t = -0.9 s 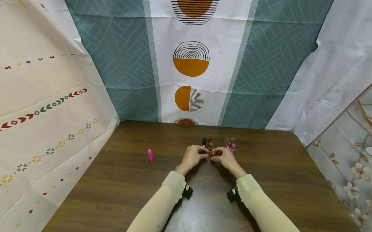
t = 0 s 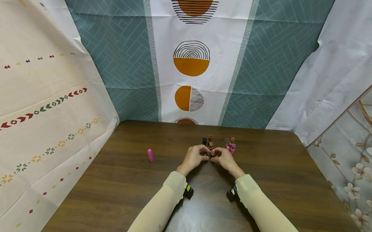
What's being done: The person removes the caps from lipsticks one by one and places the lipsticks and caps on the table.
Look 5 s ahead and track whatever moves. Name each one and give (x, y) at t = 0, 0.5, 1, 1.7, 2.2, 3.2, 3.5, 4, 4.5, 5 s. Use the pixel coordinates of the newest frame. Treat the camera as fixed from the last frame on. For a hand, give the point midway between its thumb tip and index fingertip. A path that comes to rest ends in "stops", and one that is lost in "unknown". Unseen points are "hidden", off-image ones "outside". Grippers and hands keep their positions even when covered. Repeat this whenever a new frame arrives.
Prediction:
pink lipstick base: (151, 159) (151, 159) (151, 159) (151, 159) (151, 159) (151, 159) (151, 159) (151, 159) (154, 161) (161, 161)
pink lipstick cap: (150, 152) (150, 152) (150, 152) (150, 152) (150, 152) hidden hidden hidden (151, 153) (158, 153)
left hand: (208, 155) (206, 150) (201, 148) (190, 141) (181, 139) (159, 140) (158, 143) (154, 149) (152, 151) (158, 150)
right hand: (210, 157) (211, 155) (213, 146) (208, 141) (194, 144) (180, 151) (178, 151) (175, 154) (170, 154) (166, 156)

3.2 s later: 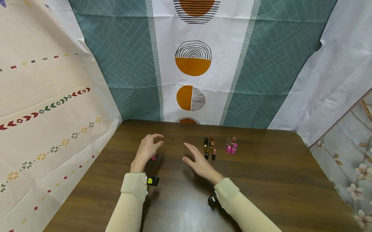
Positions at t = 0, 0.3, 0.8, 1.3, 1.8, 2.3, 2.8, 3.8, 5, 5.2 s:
pink lipstick base: (153, 158) (153, 158) (153, 158) (156, 160) (163, 160) (171, 159) (175, 157) (184, 159) (211, 150) (217, 148)
pink lipstick cap: hidden hidden hidden (153, 152) (159, 152) (169, 151) (173, 148) (176, 141) (196, 147) (203, 151)
left hand: (161, 140) (159, 143) (155, 148) (154, 150) (159, 149) (170, 148) (174, 146) (177, 137) (197, 143) (204, 146)
right hand: (181, 150) (179, 151) (176, 153) (172, 154) (168, 155) (167, 158) (171, 156) (181, 160) (208, 150) (214, 149)

